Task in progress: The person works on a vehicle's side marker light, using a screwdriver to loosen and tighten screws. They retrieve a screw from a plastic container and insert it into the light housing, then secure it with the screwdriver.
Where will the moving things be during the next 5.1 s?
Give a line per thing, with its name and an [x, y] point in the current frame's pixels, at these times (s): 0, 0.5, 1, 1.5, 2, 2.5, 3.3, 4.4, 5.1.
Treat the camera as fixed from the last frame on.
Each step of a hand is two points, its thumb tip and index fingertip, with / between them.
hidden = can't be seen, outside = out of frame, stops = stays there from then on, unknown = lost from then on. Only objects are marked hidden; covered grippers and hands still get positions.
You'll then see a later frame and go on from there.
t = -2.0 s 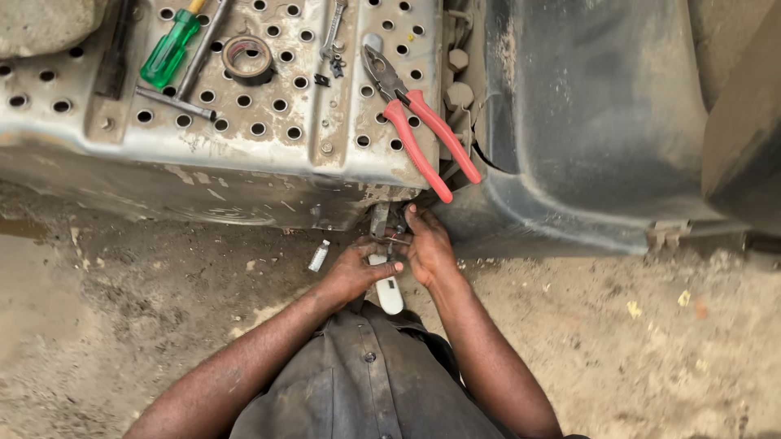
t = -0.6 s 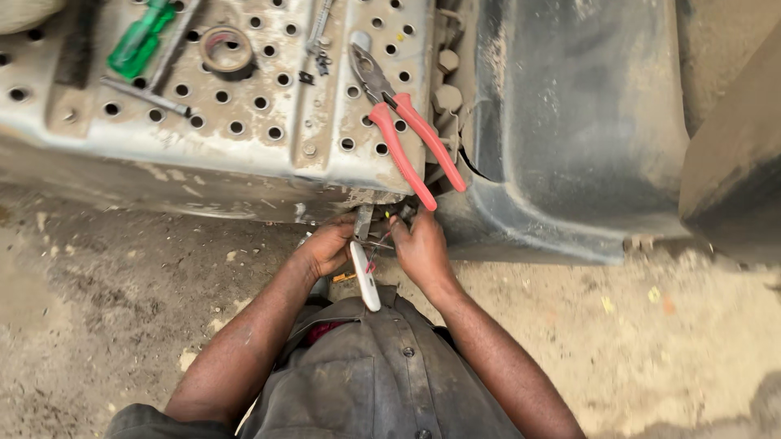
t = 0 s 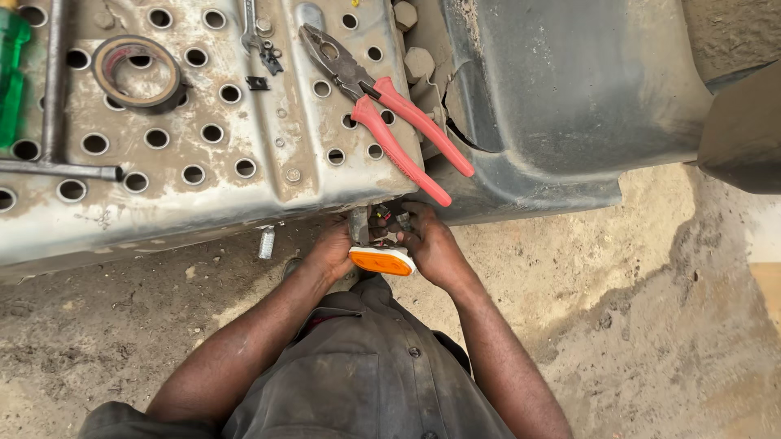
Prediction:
orange and white side marker light: [382, 261] [394, 264] [396, 267] [391, 273] [384, 279] [380, 284] [376, 283] [365, 247] [333, 231]
left hand: [366, 215]/[373, 211] [371, 207]/[384, 205] [383, 215]/[390, 212] [365, 198]/[380, 201] [369, 202]/[390, 208] [376, 211]/[396, 210] [379, 215]/[390, 208] [340, 246]/[356, 228] [307, 227]/[312, 217]
right hand: [399, 232]/[407, 204] [403, 233]/[402, 217] [406, 229]/[404, 216] [414, 228]/[405, 218] [412, 230]/[401, 249] [407, 226]/[405, 245] [400, 228]/[400, 243] [380, 259]/[394, 211] [348, 192]/[342, 192]

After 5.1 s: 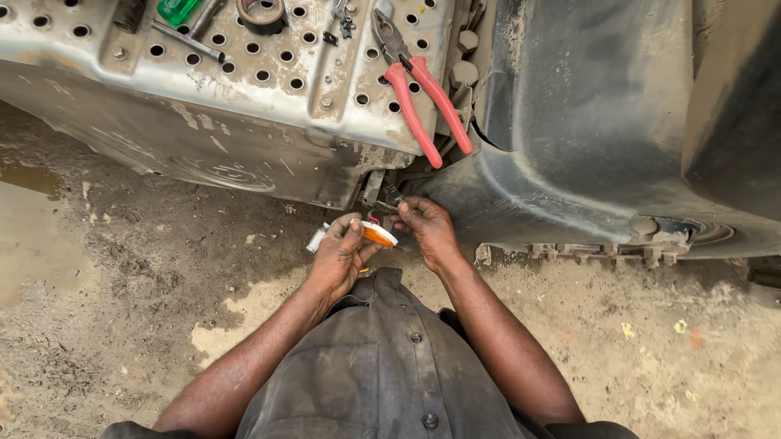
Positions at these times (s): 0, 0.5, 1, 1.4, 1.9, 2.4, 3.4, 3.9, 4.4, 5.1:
orange and white side marker light: [377, 234] [367, 227] [364, 220] [385, 222] [388, 224] [388, 234] [381, 211] [390, 219] [398, 245] [314, 284]
left hand: [355, 220]/[363, 216] [347, 219]/[366, 221] [347, 214]/[376, 220] [363, 220]/[375, 221] [363, 218]/[376, 212] [370, 220]/[386, 217] [364, 219]/[382, 217] [381, 230]/[368, 203] [363, 99]/[360, 91] outside
right hand: [401, 204]/[396, 203] [399, 190]/[393, 190] [401, 182]/[401, 167] [393, 182]/[415, 154] [390, 195]/[405, 163] [395, 185]/[407, 161] [373, 221]/[385, 195] [383, 228]/[389, 209] [392, 248]/[402, 221] [372, 225]/[364, 219]

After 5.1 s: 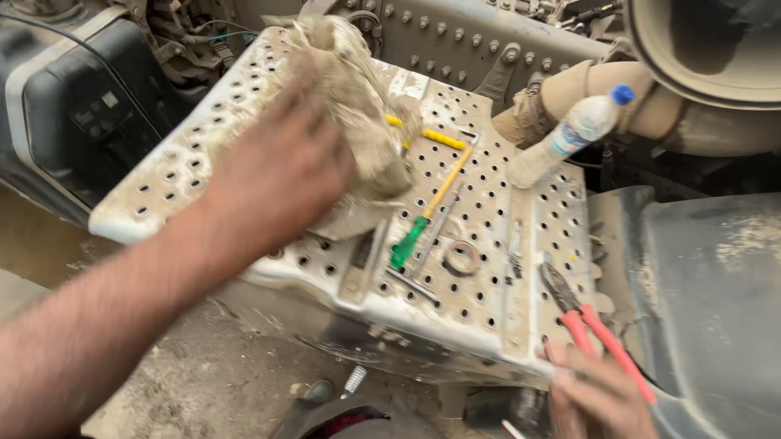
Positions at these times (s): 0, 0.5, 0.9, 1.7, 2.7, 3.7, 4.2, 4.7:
frayed beige woven sack: [342, 128] [359, 198] [336, 184] [338, 206] [325, 95] [364, 152] [347, 113] outside
left hand: [312, 181]/[319, 156] [243, 327]/[272, 284] [270, 318]/[291, 251] [267, 223]/[250, 156] [220, 47]/[232, 23] [294, 170]/[301, 139] [277, 126]/[284, 126] outside
right hand: [569, 385]/[573, 382] [425, 218]/[435, 187] [352, 227]/[350, 217] [305, 167]/[301, 160] [326, 103]/[317, 97] [361, 144]/[366, 134] [337, 123]/[394, 57] [402, 55]/outside

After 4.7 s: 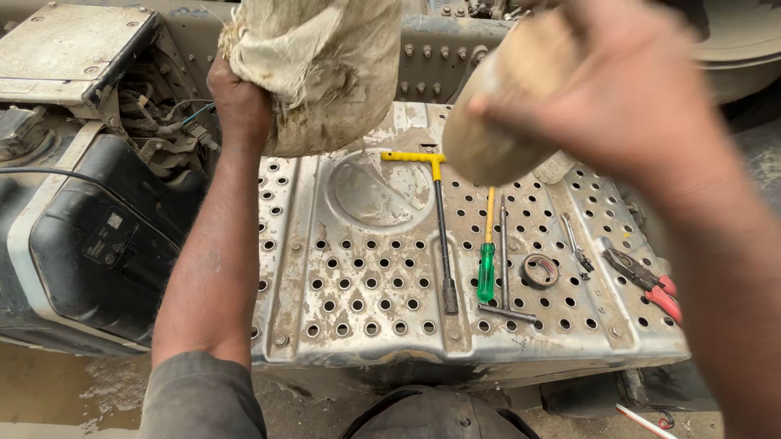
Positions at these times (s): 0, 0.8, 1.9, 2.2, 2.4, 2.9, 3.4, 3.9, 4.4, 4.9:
frayed beige woven sack: [320, 67] [289, 132] stops
translucent plastic jar of screws: [510, 110] [388, 214] [402, 221] [395, 214] [391, 219] [385, 222] [394, 213] [394, 215] [389, 210] [386, 213]
round tan jar lid: [539, 55] hidden [400, 212] [450, 179] [442, 208] [441, 195] stops
small blue relay: hidden hidden hidden [396, 210] [396, 210] [392, 217] [479, 198] [460, 235] [461, 227] [455, 235]
left hand: [256, 54]/[266, 49] [405, 236]/[367, 188] [396, 266]/[416, 198] [374, 259]/[386, 194] [371, 262]/[382, 193] [362, 261]/[381, 188] [368, 252]/[377, 208] [365, 251]/[378, 213] [363, 249]/[373, 199] [360, 250]/[370, 202]
right hand: [466, 115]/outside [378, 184]/[407, 166] [414, 235]/[391, 195] [449, 209]/[446, 154] [447, 229]/[436, 181] [396, 243]/[404, 203] [484, 207]/[488, 194] [467, 230]/[467, 224] [468, 228]/[476, 218] [355, 239]/[417, 184]

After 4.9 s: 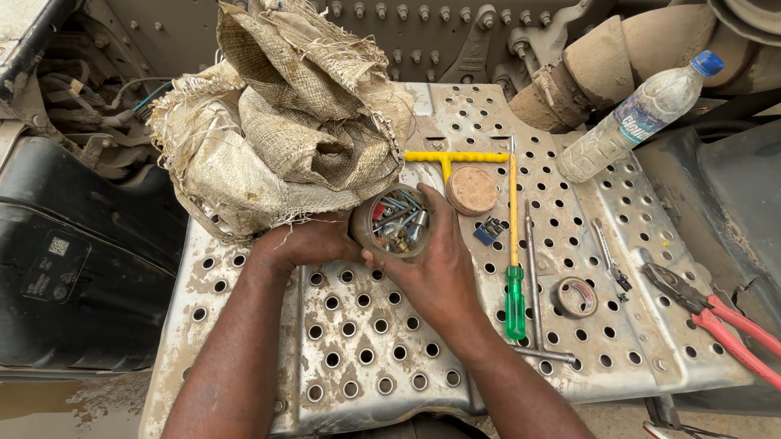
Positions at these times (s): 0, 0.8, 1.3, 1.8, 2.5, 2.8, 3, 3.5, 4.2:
translucent plastic jar of screws: [393, 222] [388, 230] [379, 214] [393, 212] [401, 214] stops
left hand: [367, 266]/[371, 208] [360, 186]/[370, 205] [347, 171]/[385, 178] [353, 170]/[385, 177] [357, 175]/[385, 184] [359, 176]/[382, 180] [359, 177]/[381, 182] [355, 183]/[380, 191] [355, 185]/[382, 188]
right hand: [363, 260]/[428, 188] [368, 266]/[408, 194] [355, 269]/[380, 192] [402, 234]/[399, 209] [429, 247]/[422, 222] [412, 249]/[415, 213] [412, 243]/[416, 220] [436, 215]/[443, 203] [404, 255]/[412, 241]

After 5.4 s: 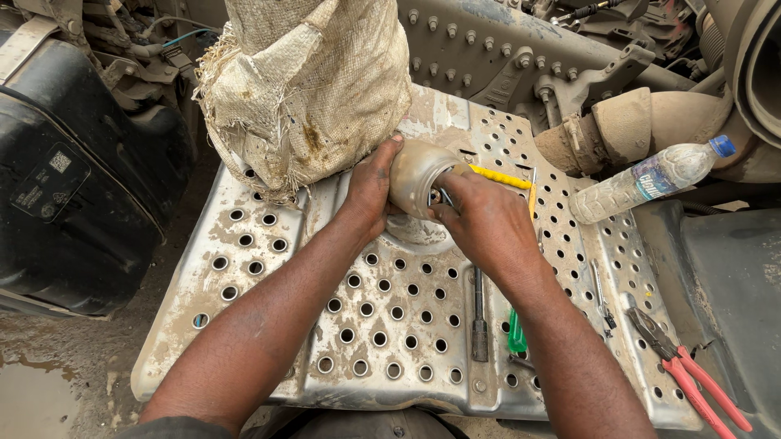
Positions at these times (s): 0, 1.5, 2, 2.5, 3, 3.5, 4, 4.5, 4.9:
orange and white side marker light: hidden hidden [621, 408] [621, 408] [593, 411] [598, 415] [604, 417] [593, 411] [590, 412]
translucent plastic jar of screws: [426, 179] [414, 169] hidden hidden hidden hidden hidden hidden hidden
long silver screw: hidden hidden hidden outside [579, 428] [583, 416] [578, 420] [580, 425] [581, 429]
left hand: [395, 140]/[405, 154] [385, 118]/[376, 136] unknown
right hand: [432, 214]/[436, 191] [475, 122]/[471, 121] [509, 280]/[515, 255] outside outside/[579, 438] [583, 426]/[580, 422] [577, 428]/[571, 423] outside/[572, 437] [580, 437]/[578, 430]

